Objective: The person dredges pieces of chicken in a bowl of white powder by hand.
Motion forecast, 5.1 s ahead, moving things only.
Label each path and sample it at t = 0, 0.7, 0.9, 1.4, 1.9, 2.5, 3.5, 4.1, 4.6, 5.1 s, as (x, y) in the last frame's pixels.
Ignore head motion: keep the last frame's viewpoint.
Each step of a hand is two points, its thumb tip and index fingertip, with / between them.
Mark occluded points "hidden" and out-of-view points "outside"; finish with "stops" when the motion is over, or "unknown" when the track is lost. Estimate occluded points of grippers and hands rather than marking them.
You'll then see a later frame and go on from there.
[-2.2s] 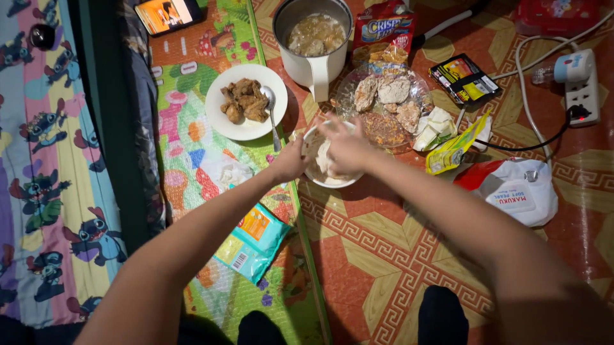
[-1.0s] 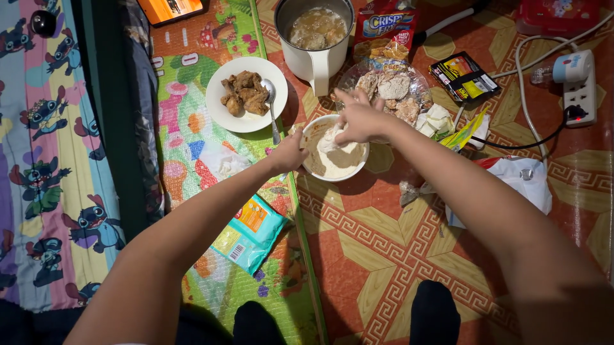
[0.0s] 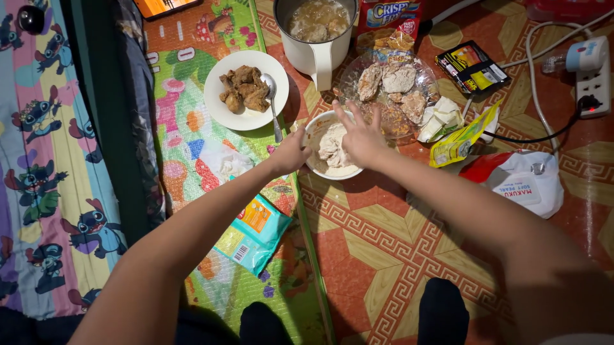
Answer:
long floured chicken piece: (332, 146) (333, 144) (334, 149) (330, 152) (329, 148) (334, 139) (396, 77) (400, 91) stops
small floured chicken piece: (413, 106) (413, 106) (413, 106) (413, 106) (413, 106) (413, 106) hidden hidden (373, 101) (342, 145)
left hand: (309, 150)/(302, 126) (310, 151)/(302, 125) (310, 152)/(302, 126) (309, 152)/(301, 125) (308, 150)/(300, 125) (300, 129)/(296, 121) (343, 110)/(345, 104) (346, 107)/(347, 101) (323, 109)/(322, 102) (304, 118)/(306, 111)
right hand: (353, 158)/(357, 157) (356, 148)/(361, 149) (346, 155)/(349, 154) (357, 152)/(356, 160) (342, 157)/(349, 158) (339, 152)/(338, 140) (402, 111)/(412, 91) (413, 101)/(414, 84) (380, 93)/(384, 103) (347, 150)/(348, 141)

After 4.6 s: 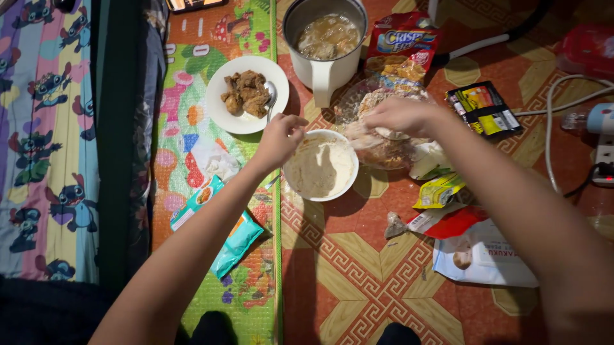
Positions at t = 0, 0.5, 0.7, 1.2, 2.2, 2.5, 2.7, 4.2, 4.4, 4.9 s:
small floured chicken piece: (359, 130) (319, 168) (315, 167) (317, 167) (315, 169) (317, 172) (317, 172) (312, 173) (313, 172) (312, 168)
left hand: (302, 130)/(305, 123) (282, 136)/(287, 129) (282, 139)/(287, 132) (281, 143)/(284, 135) (282, 166)/(290, 160) (284, 163)/(284, 144) (296, 172)/(295, 156) (294, 154)/(289, 141) stops
right hand: (365, 124)/(370, 135) (321, 174)/(324, 165) (325, 188)/(327, 177) (330, 184)/(326, 176) (311, 183)/(326, 173) (336, 190)/(335, 160) (341, 181)/(342, 172) (318, 172)/(317, 169) (320, 171)/(319, 167) (309, 166)/(317, 164)

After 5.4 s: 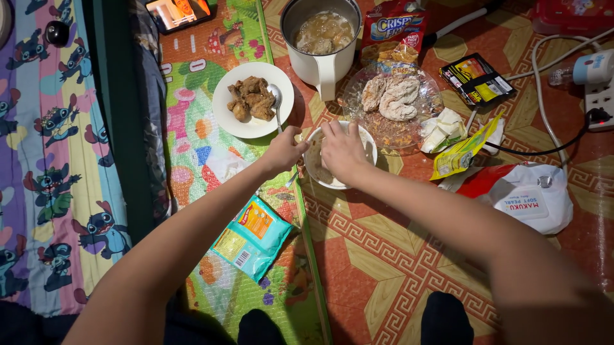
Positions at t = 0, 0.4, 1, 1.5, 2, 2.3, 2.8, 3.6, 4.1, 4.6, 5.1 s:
left hand: (308, 143)/(299, 131) (305, 147)/(298, 137) (310, 159)/(304, 146) (309, 152)/(307, 144) (313, 152)/(310, 146) (315, 155)/(310, 155) (314, 158)/(312, 154) (312, 157)/(312, 148) stops
right hand: (330, 161)/(333, 154) (336, 162)/(340, 155) (346, 150)/(349, 149) (347, 155)/(351, 154) (351, 163)/(354, 162) (360, 159)/(355, 157) (344, 151)/(343, 153) (342, 159)/(332, 159) (363, 144)/(371, 145) (364, 145)/(374, 145) (358, 160)/(360, 160)

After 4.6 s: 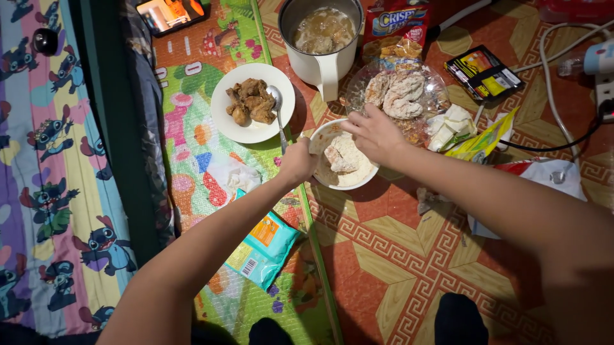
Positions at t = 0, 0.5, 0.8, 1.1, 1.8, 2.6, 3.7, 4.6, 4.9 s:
right hand: (368, 145)/(378, 146) (362, 161)/(364, 161) (344, 160)/(349, 150) (344, 158)/(348, 154) (328, 169)/(334, 170) (342, 167)/(346, 157) (328, 171)/(325, 169) (353, 162)/(359, 164) (360, 173)/(358, 173)

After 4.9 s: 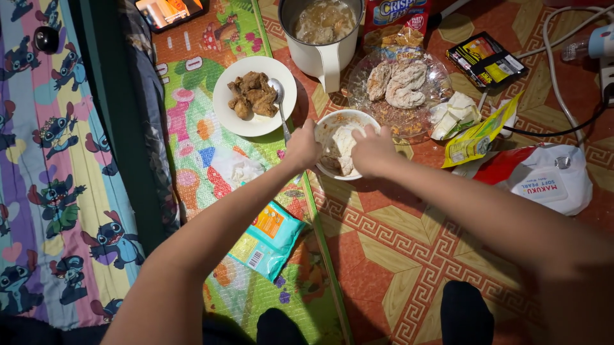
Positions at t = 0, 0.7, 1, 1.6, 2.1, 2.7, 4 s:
small floured chicken piece: (345, 153) (342, 153) (335, 154) (336, 138) (338, 144) stops
right hand: (367, 163)/(365, 163) (361, 174)/(357, 169) (357, 158)/(356, 156) (338, 167)/(342, 151) (343, 170)/(349, 152) (338, 147)/(342, 144) (348, 165)/(345, 147)

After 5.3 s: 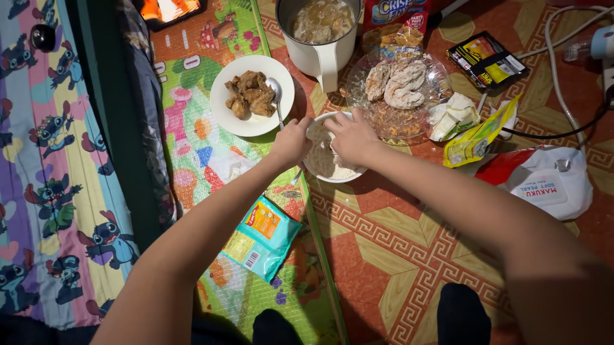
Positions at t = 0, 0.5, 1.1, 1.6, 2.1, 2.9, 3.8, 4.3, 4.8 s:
small floured chicken piece: (337, 149) (336, 140) (339, 157) (336, 160) (334, 156) (334, 144) (335, 143) (329, 137) (364, 121)
right hand: (344, 164)/(349, 151) (350, 151)/(352, 147) (343, 157)/(346, 151) (335, 171)/(348, 156) (335, 169)/(344, 151) (340, 152)/(343, 151) (348, 166)/(347, 146) (328, 148)/(339, 135) (365, 118)/(375, 121)

